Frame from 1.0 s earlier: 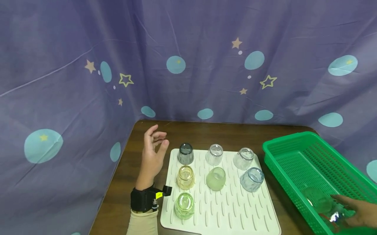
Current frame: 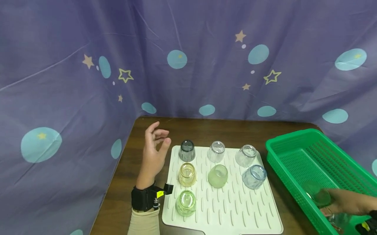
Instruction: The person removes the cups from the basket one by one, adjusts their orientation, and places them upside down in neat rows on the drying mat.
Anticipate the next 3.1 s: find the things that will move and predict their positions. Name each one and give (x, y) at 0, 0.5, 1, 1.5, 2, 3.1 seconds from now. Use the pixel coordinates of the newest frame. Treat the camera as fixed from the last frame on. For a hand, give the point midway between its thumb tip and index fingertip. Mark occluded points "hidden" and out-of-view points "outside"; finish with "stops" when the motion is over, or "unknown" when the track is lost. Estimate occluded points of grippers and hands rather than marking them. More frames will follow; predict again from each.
pink glass: (338, 217) (338, 212) (346, 208) (348, 190) (346, 171) hidden
left hand: (167, 131) (171, 131) (175, 133) (182, 137) (193, 146) unknown
right hand: (327, 203) (329, 200) (336, 200) (347, 184) (351, 170) unknown

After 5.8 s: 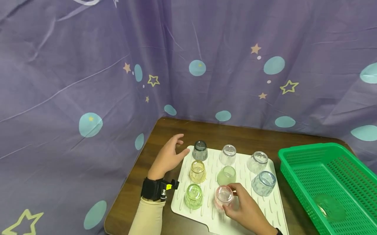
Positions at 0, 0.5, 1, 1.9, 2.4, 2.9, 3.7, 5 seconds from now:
olive green glass: (329, 208) (329, 208) (329, 208) (329, 208) (329, 208) (329, 208) (315, 176) (335, 145)
green plastic basket: (335, 191) (335, 191) (335, 191) (335, 191) (335, 191) (335, 191) (339, 191) (336, 178)
left hand: (189, 143) (186, 152) (186, 156) (189, 154) (188, 156) (186, 157) (186, 158) (192, 154)
right hand: (229, 198) (231, 202) (251, 201) (346, 213) unknown

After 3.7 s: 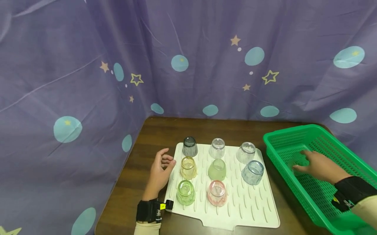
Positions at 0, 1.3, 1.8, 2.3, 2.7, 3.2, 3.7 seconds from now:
olive green glass: (300, 162) (317, 130) (310, 134) (292, 136) (255, 148) (220, 161) (210, 173)
green plastic basket: (322, 174) (318, 161) stops
left hand: (175, 155) (181, 151) (185, 153) (189, 154) (200, 158) (216, 168) (212, 174)
right hand: (304, 163) (332, 131) (319, 133) (299, 137) (261, 149) (225, 163) (225, 166)

